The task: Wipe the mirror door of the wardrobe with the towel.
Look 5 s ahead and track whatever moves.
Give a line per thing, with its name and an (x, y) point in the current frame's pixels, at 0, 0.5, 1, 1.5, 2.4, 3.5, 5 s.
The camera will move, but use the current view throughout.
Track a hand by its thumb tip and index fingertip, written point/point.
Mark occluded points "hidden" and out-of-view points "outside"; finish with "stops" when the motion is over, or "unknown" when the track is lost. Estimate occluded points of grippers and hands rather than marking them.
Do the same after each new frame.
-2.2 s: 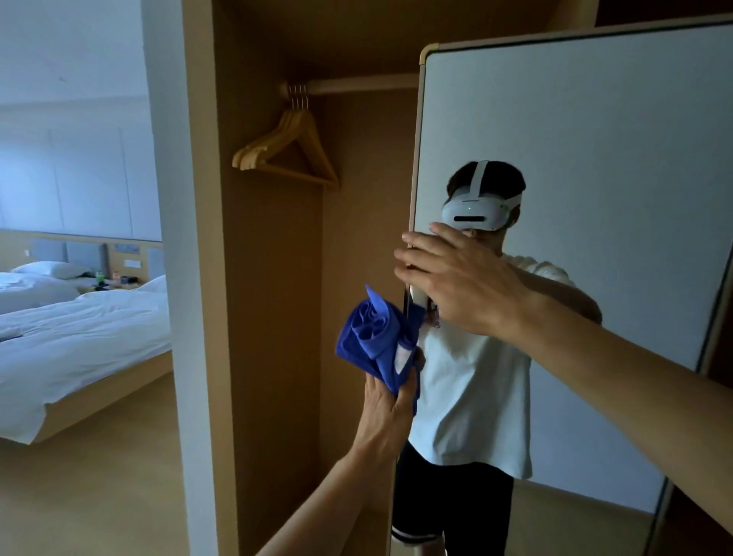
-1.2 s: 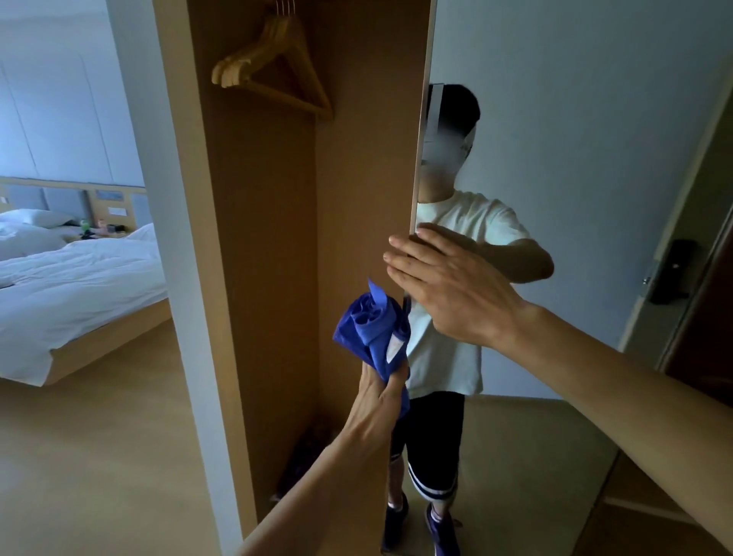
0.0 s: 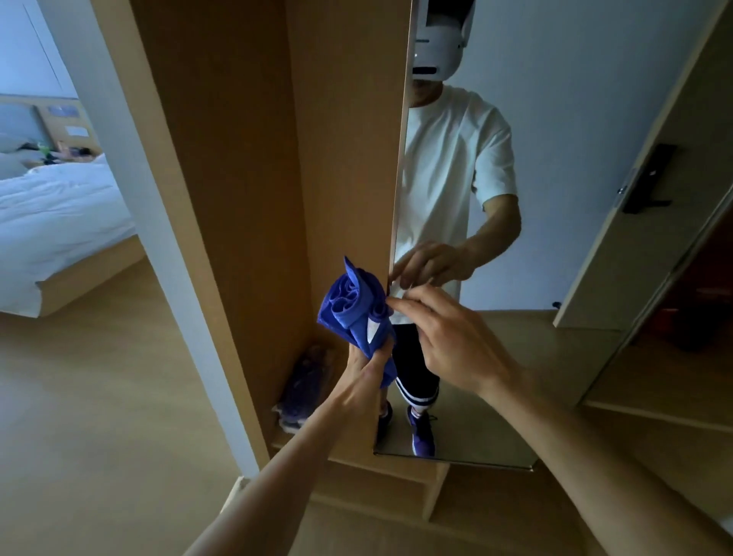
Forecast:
blue towel: (356, 312) (356, 309) (358, 350) (357, 390) (357, 412) (355, 427) (357, 463)
left hand: (393, 332)/(382, 312) (388, 328)/(377, 311) (391, 366)/(371, 352) (385, 405)/(377, 396) (381, 434)/(379, 423) (378, 447)/(376, 438) (371, 472)/(375, 465)
right hand: (417, 325)/(391, 296) (419, 372)/(399, 342) (411, 426)/(395, 395) (404, 448)/(388, 410) (401, 485)/(389, 452) (389, 483)/(374, 459) (381, 468)/(371, 464)

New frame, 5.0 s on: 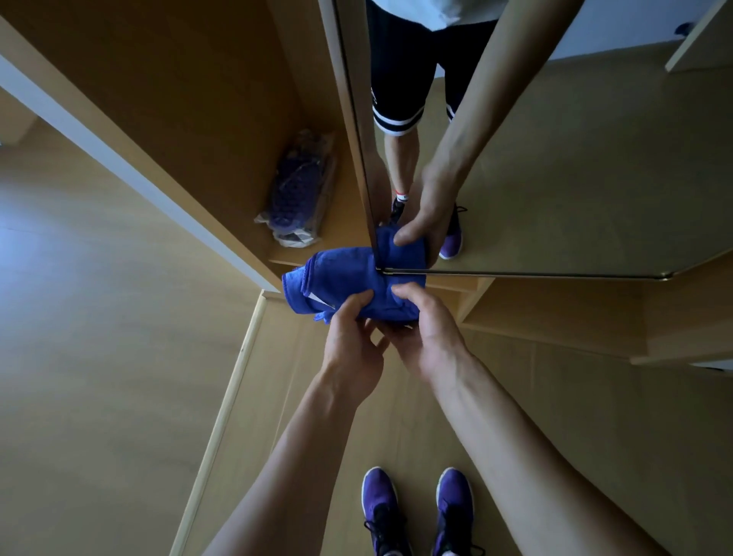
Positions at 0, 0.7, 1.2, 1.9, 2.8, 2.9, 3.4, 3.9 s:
blue towel: (353, 287) (387, 285) (390, 293) (394, 303) (415, 313) (462, 316) (408, 316) (488, 319)
left hand: (375, 297)/(382, 288) (367, 271)/(360, 222) (368, 250)/(376, 243) (370, 252)/(374, 252) (369, 248)/(373, 236) (366, 248)/(371, 233) (369, 253)/(373, 250) (392, 263)/(375, 239)
right hand: (391, 292)/(376, 286) (407, 276)/(404, 266) (394, 276)/(391, 257) (387, 281)/(379, 266) (435, 288)/(414, 291) (479, 291)/(459, 296) (424, 292)/(408, 305) (504, 298)/(486, 302)

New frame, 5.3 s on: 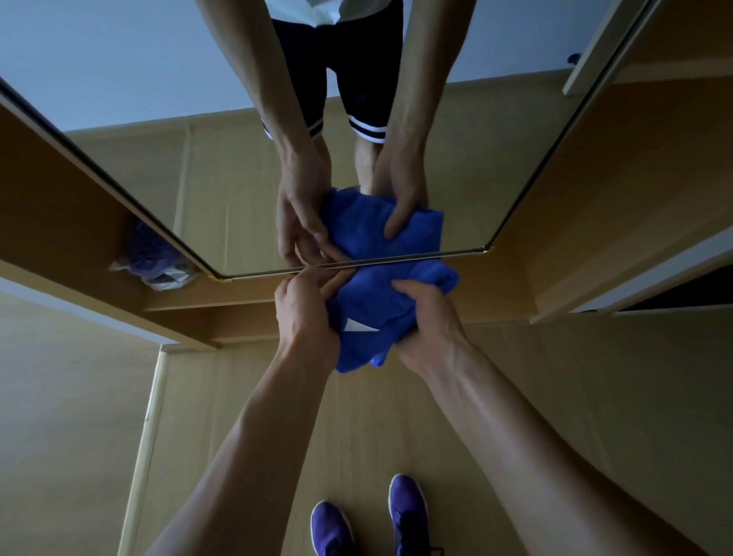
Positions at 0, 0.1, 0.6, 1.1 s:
blue towel: (381, 307) (391, 309) (414, 306) (503, 280)
left hand: (342, 278)/(341, 266) (333, 280)/(343, 268) (365, 283)/(373, 269) (378, 282)/(369, 261)
right hand: (390, 288)/(372, 298) (405, 288)/(386, 291) (430, 286)/(414, 285) (498, 285)/(502, 259)

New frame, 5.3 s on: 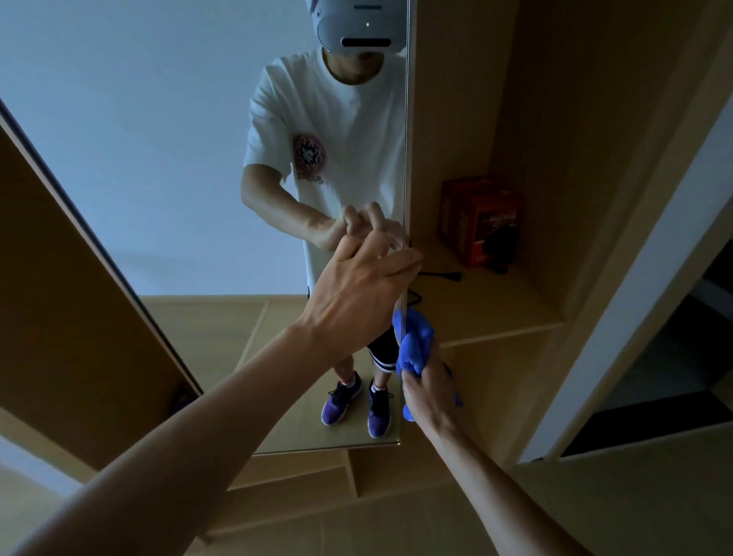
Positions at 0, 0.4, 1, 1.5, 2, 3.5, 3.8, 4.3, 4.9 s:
blue towel: (417, 347) (420, 315) (425, 255) (427, 213) (426, 213) (441, 38) (437, 7) outside outside
left hand: (388, 283)/(412, 262) (389, 234)/(415, 210) (393, 212)/(419, 204) (362, 159)/(419, 128) (356, 101)/(426, 82) outside outside outside unknown

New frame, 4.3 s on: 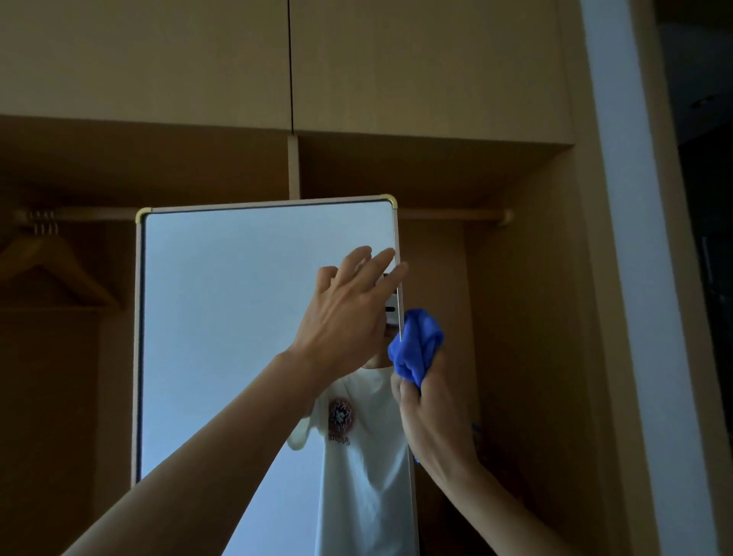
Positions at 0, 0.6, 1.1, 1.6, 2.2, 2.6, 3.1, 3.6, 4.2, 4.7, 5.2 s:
blue towel: (418, 345) (416, 313) (414, 262) (409, 208) (402, 202) (397, 184) (353, 176) (373, 193) (378, 197) (293, 190) (268, 183)
left hand: (377, 309)/(396, 264) (370, 232)/(367, 189) (362, 227)/(368, 193) (358, 232)/(370, 189) (351, 222)/(365, 186) (272, 202)/(279, 188) (269, 218)/(275, 200) (199, 201)/(217, 197) (197, 206)/(219, 197) (177, 206)/(195, 187) (149, 203)/(156, 179)
right hand: (408, 371)/(414, 358) (402, 330)/(414, 321) (400, 284)/(408, 275) (396, 222)/(401, 217) (391, 207)/(399, 190) (392, 198)/(389, 190) (313, 201)/(309, 186) (343, 200)/(340, 189) (355, 201)/(349, 189) (272, 200)/(265, 190) (227, 194)/(226, 186)

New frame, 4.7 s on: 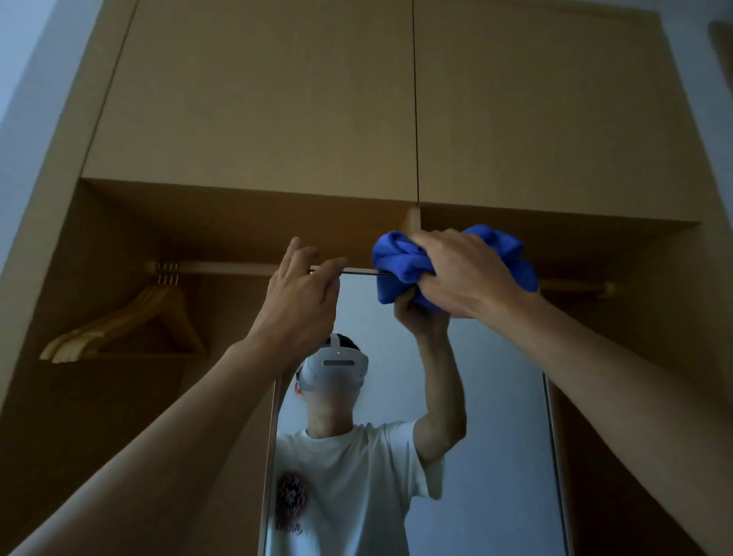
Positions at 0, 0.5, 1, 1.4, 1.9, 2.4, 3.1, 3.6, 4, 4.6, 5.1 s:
blue towel: (449, 264) (426, 256) (454, 262) (354, 251) (350, 251) (386, 275) (343, 382) (339, 544) (348, 525) outside (411, 303)
left hand: (333, 273)/(344, 254) (310, 269)/(310, 246) (283, 278)/(285, 237) (273, 273)/(269, 231) (270, 272)/(269, 237) (264, 300)/(272, 277) (237, 293)/(282, 309) (250, 352)/(279, 357) (243, 407)/(282, 419) (278, 418)/(302, 427) (334, 281)/(339, 282)
right hand: (425, 271)/(418, 262) (383, 265)/(383, 256) (416, 262)/(415, 257) (325, 255)/(320, 249) (315, 256)/(311, 251) (358, 286)/(348, 247) (290, 424)/(292, 359) outside/(271, 544) outside/(282, 509) outside (377, 344)/(354, 317)

